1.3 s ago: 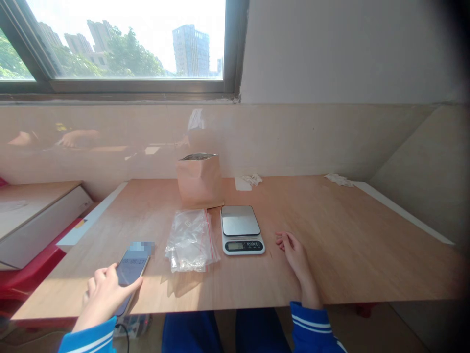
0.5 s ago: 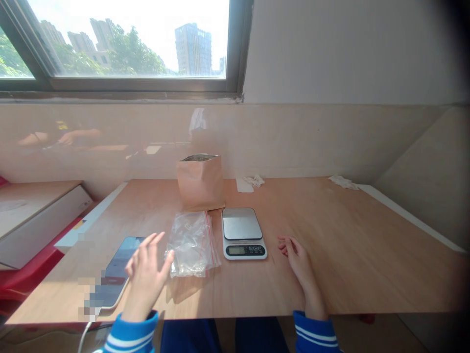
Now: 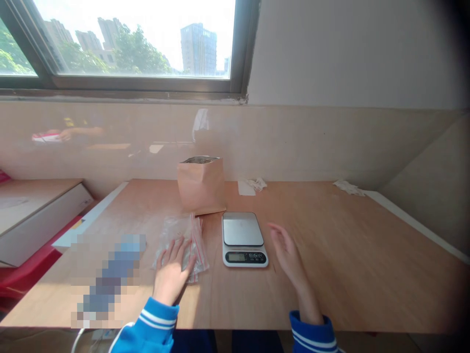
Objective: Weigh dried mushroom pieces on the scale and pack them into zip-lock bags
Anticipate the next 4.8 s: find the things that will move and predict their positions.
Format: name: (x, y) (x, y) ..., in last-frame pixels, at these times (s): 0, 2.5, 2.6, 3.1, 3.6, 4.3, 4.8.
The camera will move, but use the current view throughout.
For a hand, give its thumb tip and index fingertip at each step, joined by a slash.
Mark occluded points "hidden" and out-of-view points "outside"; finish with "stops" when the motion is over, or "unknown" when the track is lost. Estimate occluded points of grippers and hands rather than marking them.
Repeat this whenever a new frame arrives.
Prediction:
brown paper pouch with red label: (202, 186) (205, 210) (205, 210) (204, 210) (205, 211) (202, 208) (202, 209)
small dried mushroom piece: hidden hidden hidden (247, 211) (235, 222) stops
left hand: (192, 256)/(192, 241) (195, 224)/(186, 209) (192, 223)/(185, 208) stops
right hand: (273, 231)/(267, 225) (203, 233)/(194, 228) (203, 232)/(197, 227) (256, 225)/(251, 222) (245, 230)/(244, 223) (210, 222)/(205, 226) (221, 211)/(214, 206)

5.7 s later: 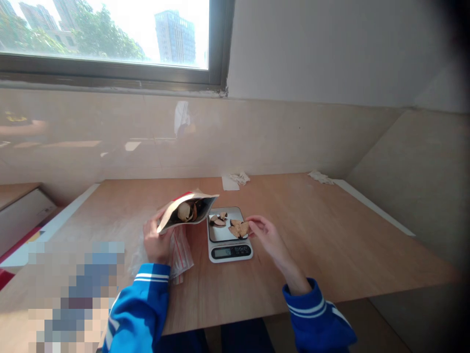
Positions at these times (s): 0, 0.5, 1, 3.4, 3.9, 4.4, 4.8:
brown paper pouch with red label: (184, 209) (185, 208) (188, 210) (176, 180) stops
clear zip-lock bag with red seal: hidden hidden hidden hidden hidden (168, 245) (178, 230)
right hand: (250, 220)/(247, 221) (240, 217)/(233, 216) (215, 220)/(208, 223) unknown

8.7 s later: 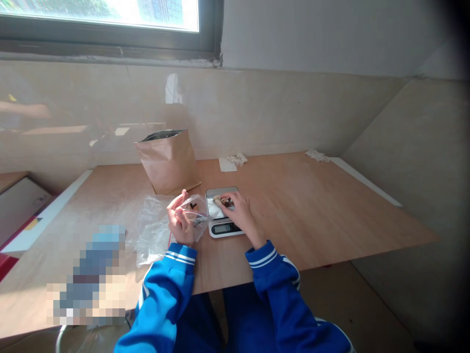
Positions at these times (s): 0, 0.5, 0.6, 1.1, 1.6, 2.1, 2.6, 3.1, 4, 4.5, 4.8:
clear zip-lock bag with red seal: (192, 216) (198, 214) (199, 213) (207, 210) (225, 224) (228, 231) (230, 231) (228, 236) (223, 237) stops
large dried mushroom piece: (192, 206) (195, 207) (196, 207) (201, 209) hidden hidden hidden hidden hidden hidden hidden
right hand: (222, 203)/(222, 198) (228, 206)/(221, 193) (236, 205)/(230, 194) (224, 215)/(223, 206) (248, 216)/(232, 213) (262, 215)/(245, 210) (268, 213)/(249, 217) (261, 220)/(246, 224) (254, 222)/(243, 218) (253, 224)/(247, 222) (255, 224)/(251, 222)

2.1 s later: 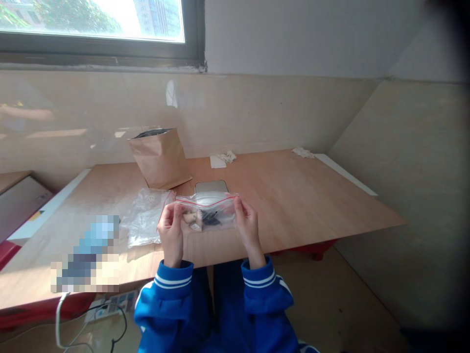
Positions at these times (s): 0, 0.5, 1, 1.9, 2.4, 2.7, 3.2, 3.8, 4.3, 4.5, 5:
clear zip-lock bag with red seal: (207, 214) (210, 214) (210, 221) (207, 223) (208, 224) (209, 224) stops
left hand: (182, 206)/(186, 206) (180, 203)/(184, 203) (185, 211)/(186, 212) (182, 216)/(183, 216) (183, 216)/(184, 216) (184, 216)/(184, 216) (186, 217)/(188, 219) (190, 219)/(188, 219) (192, 219)/(193, 217) stops
right hand: (236, 199)/(224, 196) (243, 198)/(229, 204) (239, 206)/(228, 211) (234, 208)/(226, 207) (233, 210)/(229, 210) (235, 211)/(233, 210) (240, 211)/(235, 210) (237, 213)/(236, 211) (236, 213)/(235, 208) (236, 213)/(230, 213) (234, 214)/(230, 215)

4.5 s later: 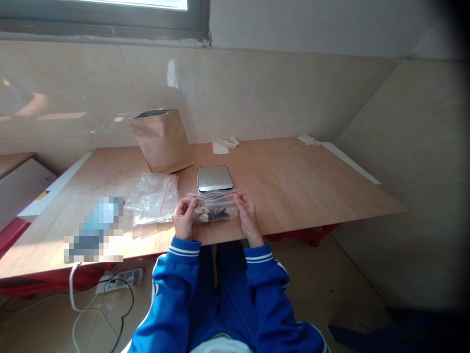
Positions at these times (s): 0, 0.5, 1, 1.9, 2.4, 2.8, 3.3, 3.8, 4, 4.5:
left hand: (195, 200)/(194, 202) (195, 200)/(193, 200) (195, 200)/(193, 203) (202, 202)/(201, 202) (202, 203)/(203, 202) (207, 207)/(205, 203) (208, 207)/(206, 204) (211, 208)/(211, 205) stops
right hand: (237, 196)/(231, 196) (235, 196)/(231, 198) (235, 196)/(231, 198) (230, 200)/(227, 199) (230, 201)/(228, 199) (226, 204)/(223, 201) (226, 204)/(225, 202) (224, 208)/(222, 205) stops

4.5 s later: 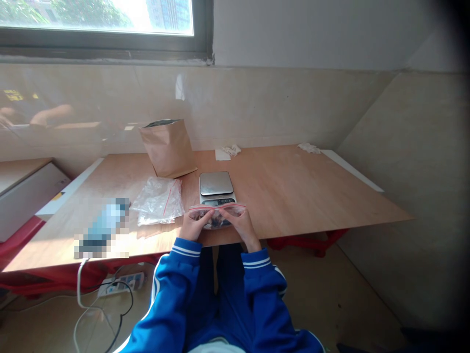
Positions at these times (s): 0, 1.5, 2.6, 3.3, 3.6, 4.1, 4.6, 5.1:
brown paper pouch with red label: (168, 149) (168, 149) (168, 149) (167, 151) (171, 154) (188, 177) (189, 180) (187, 181)
clear zip-lock bag with red seal: (216, 217) (212, 218) (267, 191) (261, 187) (259, 182) stops
left hand: (214, 212)/(214, 209) (204, 207)/(206, 209) (176, 193)/(187, 191) (173, 173)/(146, 162) (172, 176)/(158, 167) (171, 184)/(169, 174) (168, 185)/(168, 173) (166, 186)/(167, 174)
right hand: (221, 211)/(219, 209) (218, 206)/(215, 207) (278, 174)/(286, 176) (253, 187)/(263, 180) (223, 174)/(223, 158) (199, 185)/(196, 176) (194, 186)/(192, 178) (184, 188)/(183, 179)

